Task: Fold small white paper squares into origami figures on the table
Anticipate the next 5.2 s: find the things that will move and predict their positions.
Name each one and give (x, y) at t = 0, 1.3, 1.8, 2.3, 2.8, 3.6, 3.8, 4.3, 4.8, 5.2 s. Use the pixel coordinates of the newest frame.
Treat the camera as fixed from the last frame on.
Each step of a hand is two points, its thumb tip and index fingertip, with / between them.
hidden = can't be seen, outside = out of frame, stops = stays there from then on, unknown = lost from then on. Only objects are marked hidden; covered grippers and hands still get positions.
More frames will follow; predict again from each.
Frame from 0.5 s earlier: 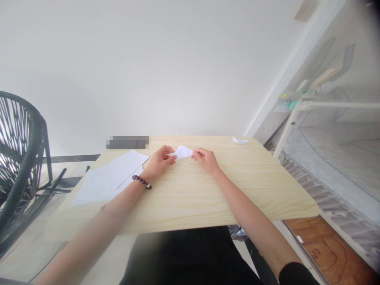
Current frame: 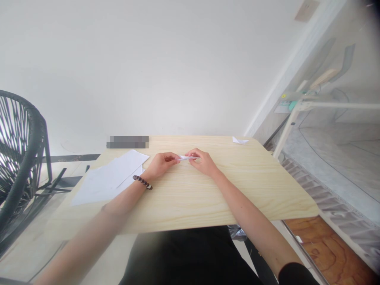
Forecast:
left hand: (179, 161)/(181, 160) (178, 160)/(181, 157) (179, 160)/(181, 161) (177, 157)/(177, 156) (175, 156)/(175, 157) (179, 163)/(179, 161) (177, 163)/(176, 163) stops

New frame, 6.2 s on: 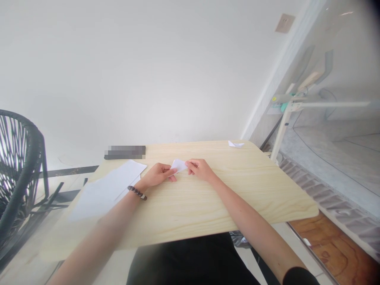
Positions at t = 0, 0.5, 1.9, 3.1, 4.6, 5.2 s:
folded white origami paper: (179, 165) (180, 162) (177, 174) (177, 168) (179, 168) (184, 169)
left hand: (177, 171)/(175, 179) (175, 169)/(179, 174) (177, 169)/(176, 176) (175, 164)/(175, 165) (175, 165)/(178, 168) (177, 167)/(180, 171)
right hand: (188, 164)/(188, 172) (189, 161)/(186, 166) (185, 169)/(186, 175) (183, 173)/(181, 174) (185, 170)/(184, 175) (186, 171)/(189, 174)

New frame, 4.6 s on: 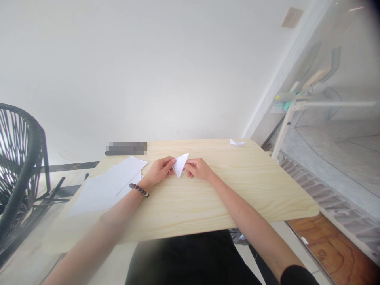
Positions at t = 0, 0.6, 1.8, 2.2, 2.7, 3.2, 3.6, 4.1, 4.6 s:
right hand: (186, 167)/(185, 172) (187, 168)/(189, 172) (184, 166)/(182, 162) (187, 165)/(182, 164) (185, 166)/(183, 162) (186, 166)/(184, 166) (185, 164)/(183, 162) (183, 165)/(183, 168) (184, 165)/(186, 170)

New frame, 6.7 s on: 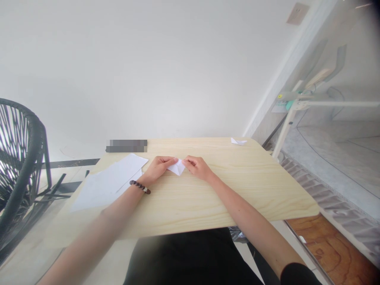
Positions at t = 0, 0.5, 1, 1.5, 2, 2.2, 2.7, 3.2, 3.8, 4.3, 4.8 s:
left hand: (178, 160)/(180, 165) (178, 162)/(180, 164) (180, 165)/(182, 167) (179, 163)/(182, 165) (181, 169)/(181, 171) (179, 162)/(181, 169) (181, 169)/(183, 169) (181, 171)/(184, 172) (180, 164)/(186, 173) (178, 159)/(182, 165) (178, 159)/(182, 161)

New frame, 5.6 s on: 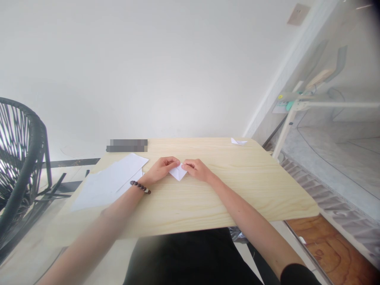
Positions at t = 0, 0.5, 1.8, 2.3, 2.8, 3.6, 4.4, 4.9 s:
folded white origami paper: (179, 171) (179, 170) (182, 164) (182, 163) stops
left hand: (179, 164)/(181, 167) (179, 162)/(181, 165) (178, 162)/(182, 167) (181, 167)/(182, 166) (178, 161)/(183, 166) (176, 160)/(179, 159) stops
right hand: (184, 167)/(189, 173) (183, 168)/(190, 173) (188, 160)/(191, 167) (188, 160)/(191, 167) (188, 159)/(191, 167) (189, 158)/(187, 156) (188, 161)/(185, 157) (187, 163)/(184, 159)

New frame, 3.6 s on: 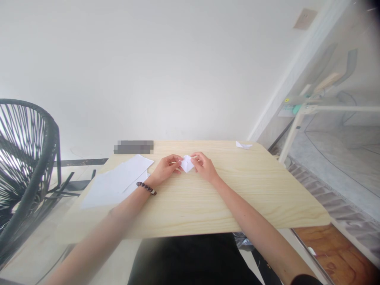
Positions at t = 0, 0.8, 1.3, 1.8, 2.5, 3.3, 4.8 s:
right hand: (194, 160)/(192, 158) (193, 164)/(190, 159) (193, 165)/(189, 161) (190, 165)/(189, 164) (189, 166)/(188, 166) (192, 163)/(191, 160) (194, 162)/(192, 158)

